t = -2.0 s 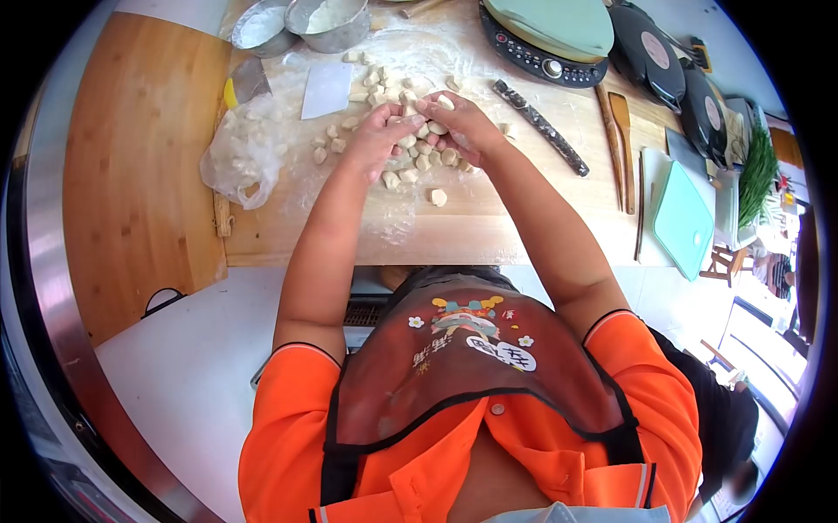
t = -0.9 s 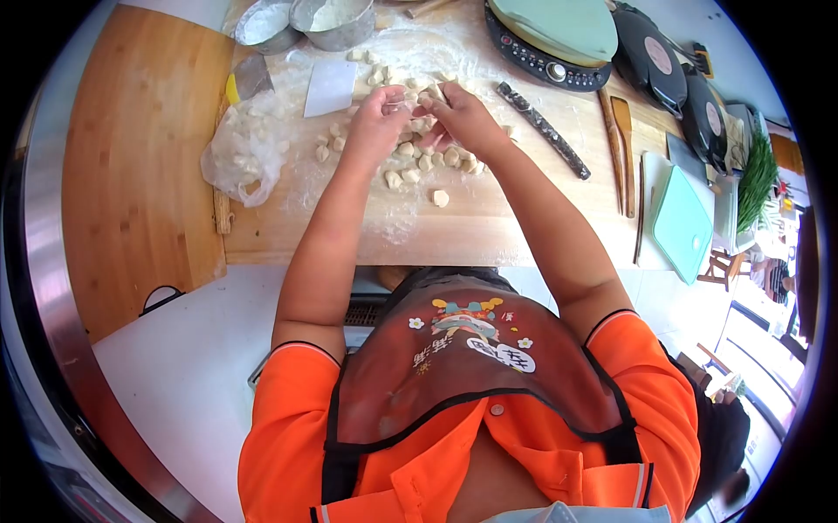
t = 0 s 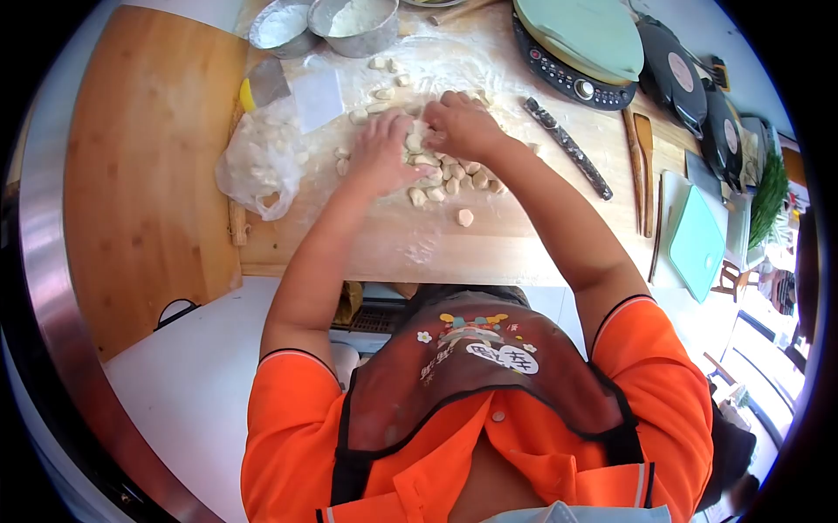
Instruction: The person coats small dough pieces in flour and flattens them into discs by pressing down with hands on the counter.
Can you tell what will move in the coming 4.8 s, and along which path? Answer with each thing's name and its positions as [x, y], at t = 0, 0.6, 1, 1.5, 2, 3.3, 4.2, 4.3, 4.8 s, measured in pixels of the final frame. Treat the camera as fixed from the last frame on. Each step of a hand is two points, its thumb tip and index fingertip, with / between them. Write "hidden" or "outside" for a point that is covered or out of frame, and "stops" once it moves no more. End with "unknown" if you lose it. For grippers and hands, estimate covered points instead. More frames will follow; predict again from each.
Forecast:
pile of small dough pieces: [426, 148] [437, 152] [443, 151] stops
left hand: [421, 156]/[411, 117] [414, 126]/[413, 119] [432, 119]/[437, 118] [445, 131]/[440, 120] [416, 114]/[418, 115] [407, 174]/[414, 154] [428, 147]/[430, 136] [417, 139]/[418, 132] [424, 132]/[437, 138]
right hand: [431, 143]/[430, 119] [451, 141]/[447, 115] [456, 140]/[452, 119] [457, 148]/[441, 104] [435, 154]/[434, 119] [428, 178]/[426, 155] [452, 156]/[451, 136] [466, 145]/[460, 126] [463, 152]/[457, 126]

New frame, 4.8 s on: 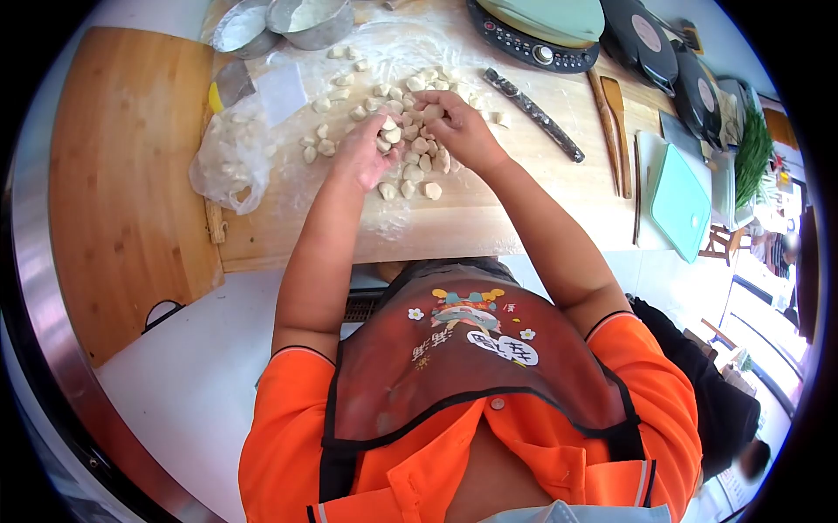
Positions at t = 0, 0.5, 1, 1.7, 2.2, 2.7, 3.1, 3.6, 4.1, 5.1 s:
pile of small dough pieces: [403, 128] [420, 126] [418, 125] [416, 127] [413, 120] [413, 127] [426, 124] stops
left hand: [381, 110]/[396, 115] [422, 114]/[407, 92] [438, 110]/[436, 108] [418, 105]/[419, 101] [439, 118]/[437, 107] [376, 125]/[364, 106] [388, 145]/[371, 110] [358, 65]/[347, 45] [323, 4]/outside [419, 192]/[413, 144]
right hand: [420, 124]/[413, 100] [461, 105]/[468, 85] [455, 109]/[455, 105] [453, 105]/[451, 93] [466, 98]/[463, 92] [455, 147]/[446, 115] [506, 133]/[507, 101] [476, 102]/[477, 72] [535, 122]/[531, 101] [443, 173]/[430, 133]

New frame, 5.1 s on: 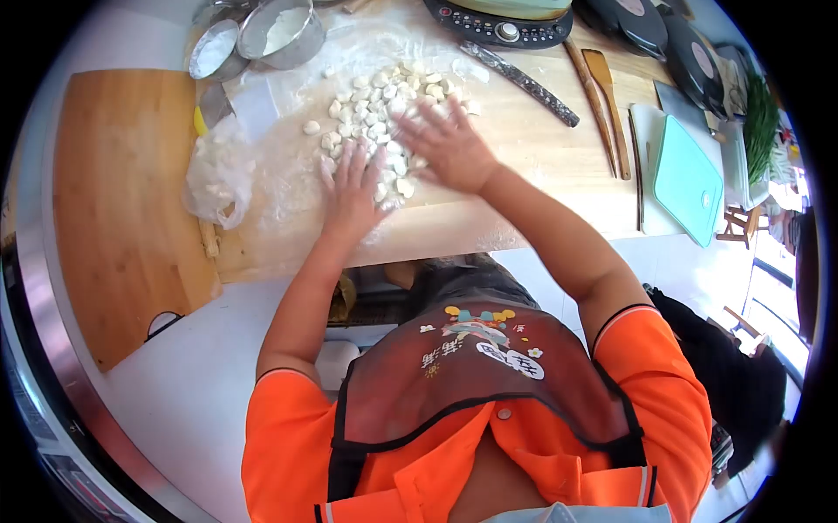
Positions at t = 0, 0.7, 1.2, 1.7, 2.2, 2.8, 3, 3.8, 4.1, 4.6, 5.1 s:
pile of small dough pieces: [386, 124] [404, 126] [418, 135] [445, 114] [465, 115] stops
small dough piece: hidden hidden hidden hidden [367, 162] [294, 230] stops
left hand: [391, 192]/[376, 145] [372, 149]/[351, 114] [384, 102]/[385, 78] [361, 159]/[370, 131] [367, 164]/[358, 145] [328, 186]/[313, 172] [348, 167]/[316, 149] [357, 160]/[330, 141] [387, 163]/[353, 139] [327, 162]/[314, 137] [392, 162]/[357, 138]
right hand: [410, 171]/[393, 131] [451, 153]/[443, 115] [430, 114]/[430, 76] [454, 175]/[443, 144] [400, 177]/[390, 139] [410, 182]/[386, 167] [413, 189]/[397, 166] [388, 216]/[383, 197] [439, 173]/[430, 165] [381, 200]/[379, 185] [455, 177]/[450, 167]

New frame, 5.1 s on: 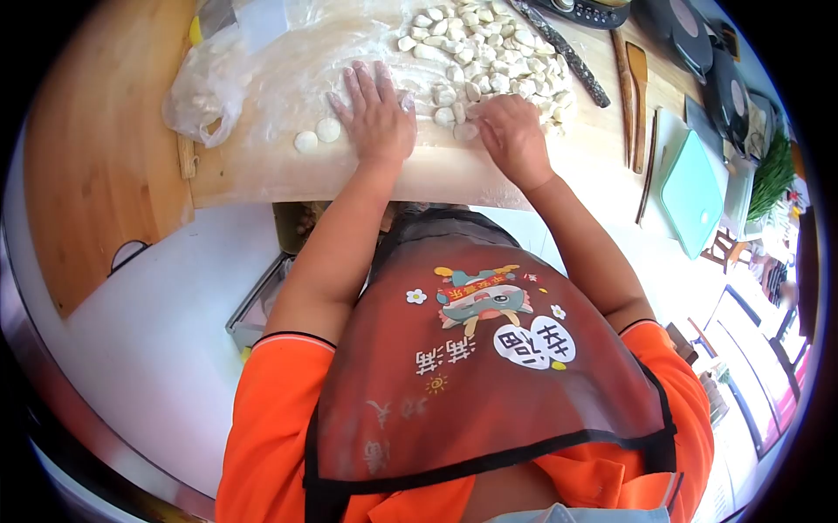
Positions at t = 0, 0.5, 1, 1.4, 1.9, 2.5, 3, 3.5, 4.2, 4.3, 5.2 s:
left hand: [409, 95]/[376, 63] [349, 87]/[341, 58] [351, 87]/[330, 65] [425, 100]/[401, 64] [376, 89]/[351, 55] [370, 80]/[351, 51] [414, 110]/[419, 98] [388, 113]/[388, 105] [399, 147]/[388, 133] [404, 116]/[387, 93] [414, 90]/[393, 55]
right hand: [479, 124]/[476, 113] [412, 146]/[395, 131] [390, 155]/[389, 140] [455, 127]/[462, 107] [406, 148]/[406, 135] [451, 108]/[454, 85] [437, 119]/[437, 100] [436, 105]/[442, 96] [446, 114]/[445, 103] [462, 116]/[460, 104] [459, 149]/[456, 137]

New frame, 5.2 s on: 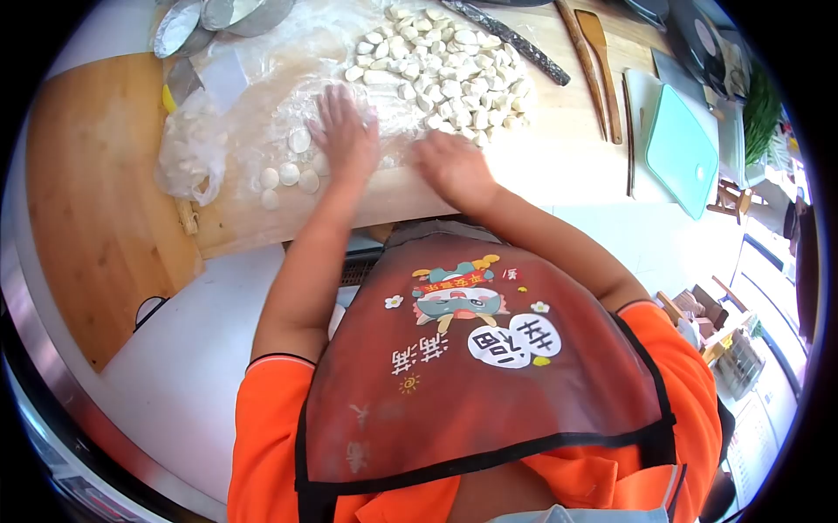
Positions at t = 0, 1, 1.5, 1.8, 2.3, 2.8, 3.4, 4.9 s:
left hand: [373, 116]/[345, 88] [326, 128]/[306, 104] [398, 118]/[366, 87] [331, 117]/[309, 93] [399, 126]/[366, 96] [355, 117]/[333, 86] [403, 118]/[378, 83] [441, 124]/[402, 88]
right hand: [422, 165]/[416, 154] [387, 170]/[383, 159] [444, 142]/[437, 132] [416, 160]/[415, 152] [432, 132]/[435, 126] [392, 175]/[386, 168] [441, 143]/[439, 135] [473, 159]/[497, 146]

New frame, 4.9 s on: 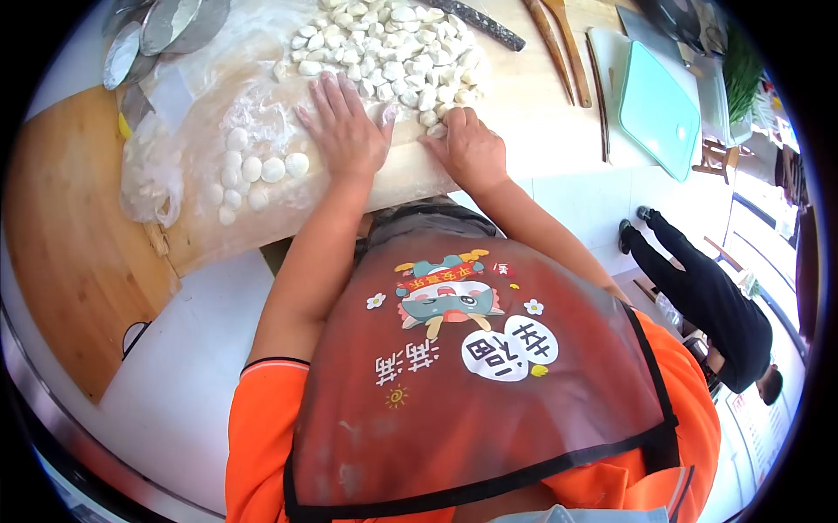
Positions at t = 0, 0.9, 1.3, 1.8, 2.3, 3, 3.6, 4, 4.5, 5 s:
left hand: [388, 109]/[341, 78] [392, 117]/[353, 80] [370, 114]/[336, 83] [392, 110]/[356, 79] [400, 120]/[353, 91] [387, 108]/[350, 77] [365, 116]/[350, 81] [424, 121]/[373, 88] [377, 110]/[359, 76] [372, 113]/[339, 82]
right hand: [426, 141]/[450, 124] [430, 128]/[434, 112] [390, 168]/[393, 155] [426, 134]/[430, 122] [443, 136]/[468, 120] [412, 148]/[422, 130] [408, 166]/[422, 153] [478, 128]/[493, 112] [464, 133]/[474, 118] [414, 172]/[424, 151]

